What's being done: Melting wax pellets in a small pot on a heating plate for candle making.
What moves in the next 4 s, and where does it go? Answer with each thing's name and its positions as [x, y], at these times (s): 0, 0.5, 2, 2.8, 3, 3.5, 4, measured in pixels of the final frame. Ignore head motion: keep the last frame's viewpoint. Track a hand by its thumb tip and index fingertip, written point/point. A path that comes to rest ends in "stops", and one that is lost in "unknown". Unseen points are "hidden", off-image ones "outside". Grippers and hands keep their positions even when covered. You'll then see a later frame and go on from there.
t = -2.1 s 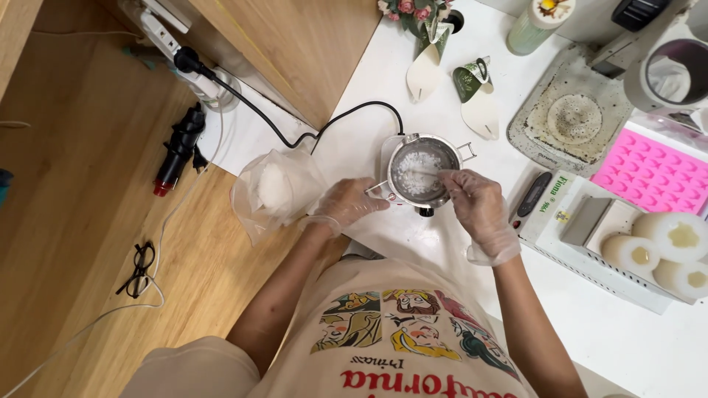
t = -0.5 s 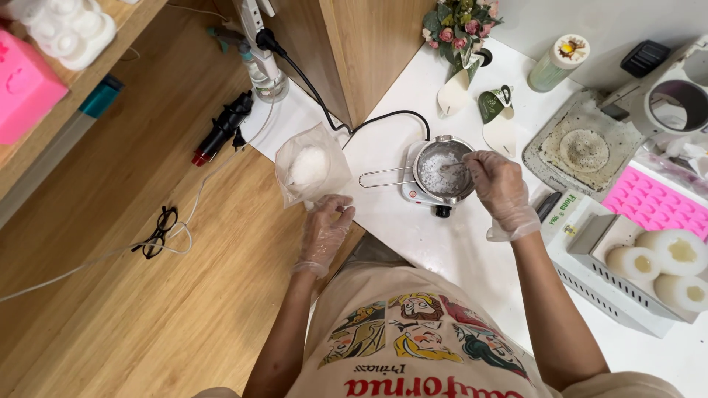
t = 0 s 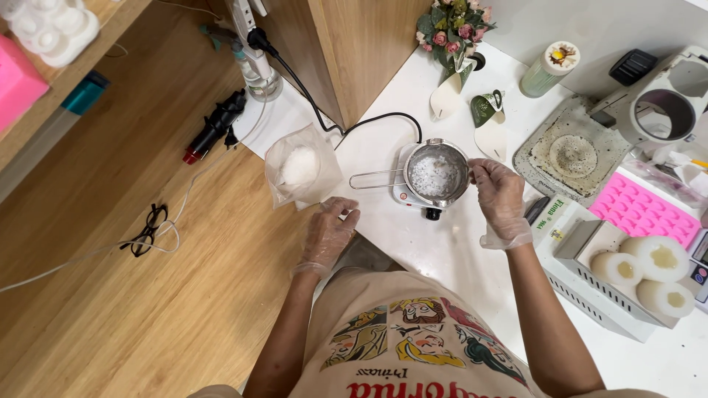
thin gold stirring spoon: [465, 169] [463, 169] [467, 177] [451, 182] [454, 187] [443, 190] [440, 179]
left hand: [356, 213]/[353, 206] [361, 212]/[359, 205] [359, 191]/[361, 196] [353, 192]/[357, 196] [352, 193]/[358, 197] stops
right hand: [475, 167]/[470, 164] [483, 172]/[476, 167] [475, 185]/[473, 179] [472, 185]/[467, 180] [465, 195]/[462, 190] [451, 198]/[450, 192] [451, 186]/[447, 180]

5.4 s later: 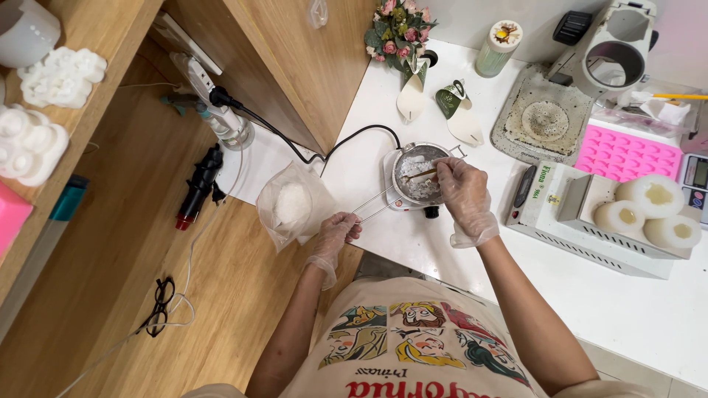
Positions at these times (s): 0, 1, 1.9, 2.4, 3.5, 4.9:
thin gold stirring spoon: [426, 172] [437, 178] [447, 157] [438, 162] [428, 163] [440, 165]
right hand: [439, 167]/[435, 164] [439, 179]/[435, 178] [454, 161]/[452, 159] [452, 164]/[445, 159] [433, 163]/[430, 159] [455, 159]/[447, 161]

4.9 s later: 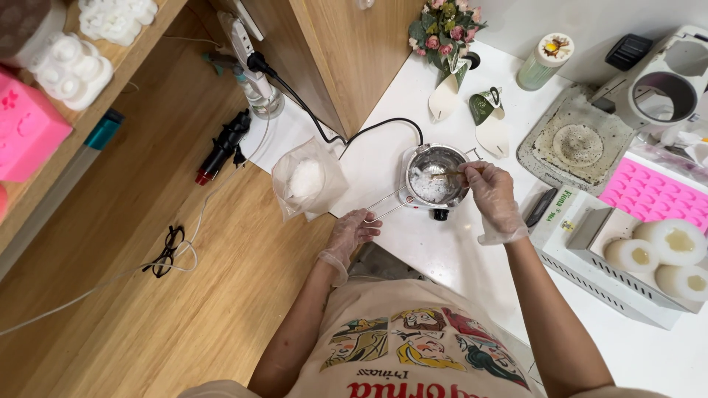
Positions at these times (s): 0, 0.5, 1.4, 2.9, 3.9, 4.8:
thin gold stirring spoon: [454, 172] [455, 173] [453, 166] [470, 171] [474, 179] [465, 189]
left hand: [363, 210]/[369, 217] [367, 212]/[375, 219] [364, 212]/[372, 217] [365, 212]/[372, 219] [349, 221]/[349, 225] [316, 191]/[314, 186]
right hand: [469, 169]/[461, 170] [461, 181]/[459, 176] [464, 172]/[461, 168] [478, 178]/[475, 176] [489, 182]/[485, 177] [485, 190]/[479, 186]

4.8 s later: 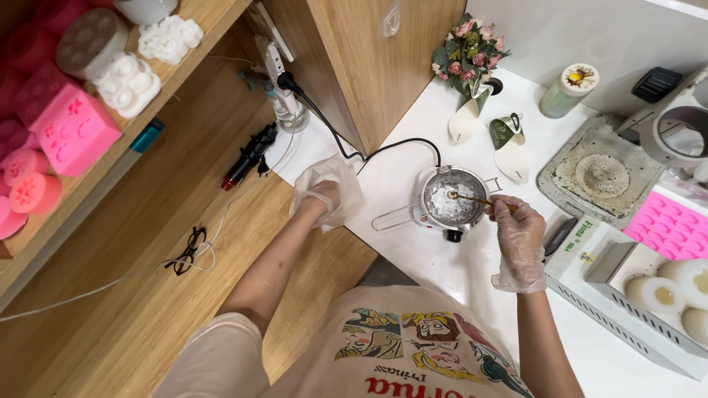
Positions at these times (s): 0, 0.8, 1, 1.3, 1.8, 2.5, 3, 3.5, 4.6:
thin gold stirring spoon: [478, 200] [479, 202] [481, 201] [499, 197] [496, 201] [483, 203] [486, 203] [494, 200] [486, 199]
left hand: [333, 194]/[333, 190] [327, 170]/[331, 166] [344, 164]/[348, 155] [448, 178]/[455, 169] [457, 179]/[451, 176] [331, 190]/[328, 186] [337, 180]/[337, 177] [425, 176]/[428, 173] [361, 174]/[369, 170]
right hand: [498, 203]/[492, 198] [499, 205]/[494, 201] [503, 204]/[499, 200] [522, 202]/[517, 198] [516, 206]/[510, 200] [503, 206]/[498, 201] [508, 206]/[503, 202] [518, 204]/[512, 200] [505, 203]/[501, 199]

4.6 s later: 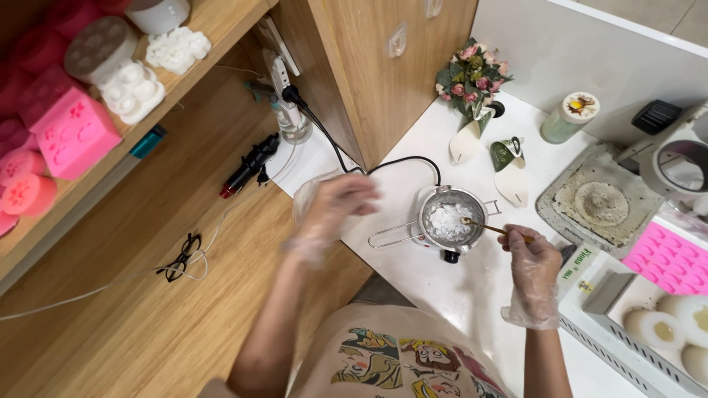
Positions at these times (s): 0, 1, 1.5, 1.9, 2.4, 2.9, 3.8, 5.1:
thin gold stirring spoon: [491, 228] [495, 228] [497, 229] [502, 229] [475, 226] [480, 221] [480, 228] [480, 228]
left hand: [369, 194]/[378, 191] [342, 197]/[343, 197] [444, 199]/[445, 199] [469, 210]/[466, 204] [459, 206]/[455, 207] [436, 210]/[449, 196] [446, 209]/[447, 207] [372, 201]/[356, 217]
right hand: [511, 233]/[507, 228] [518, 232]/[513, 228] [518, 235]/[515, 229] [525, 235]/[520, 228] [487, 232]/[484, 226] [489, 229]/[487, 224] [498, 235]/[522, 217] [515, 235]/[508, 250]

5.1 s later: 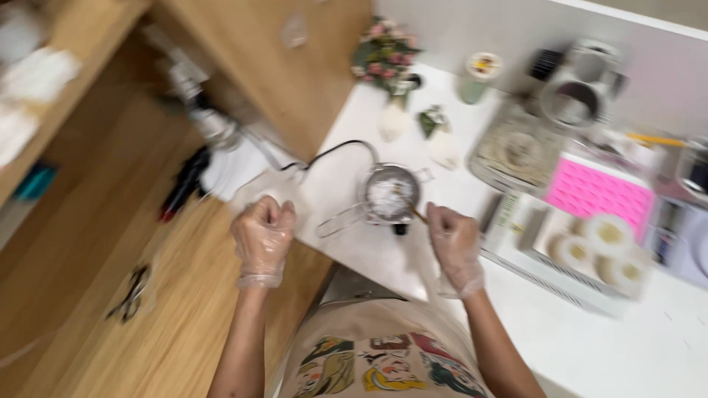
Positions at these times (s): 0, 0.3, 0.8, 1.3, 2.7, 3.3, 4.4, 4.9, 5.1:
clear plastic bag of white wax pellets: [269, 199] [269, 199] [242, 212] [247, 244] [255, 251] [257, 252] [265, 246] [239, 221] [246, 210]
left hand: [292, 205]/[279, 226] [202, 230]/[187, 224] [213, 248]/[210, 249] [198, 268]/[195, 261] [235, 245]/[231, 243] [225, 258]/[230, 255] [232, 256]/[231, 249] [182, 225]/[184, 226] [199, 218]/[198, 215]
right hand: [429, 205]/[429, 220] [350, 183]/[359, 192] [259, 170]/[252, 171] [267, 204]/[260, 198] [250, 232]/[247, 232] [261, 221]/[268, 218] [271, 216]/[277, 214] [254, 183]/[257, 180] [277, 185]/[262, 179]

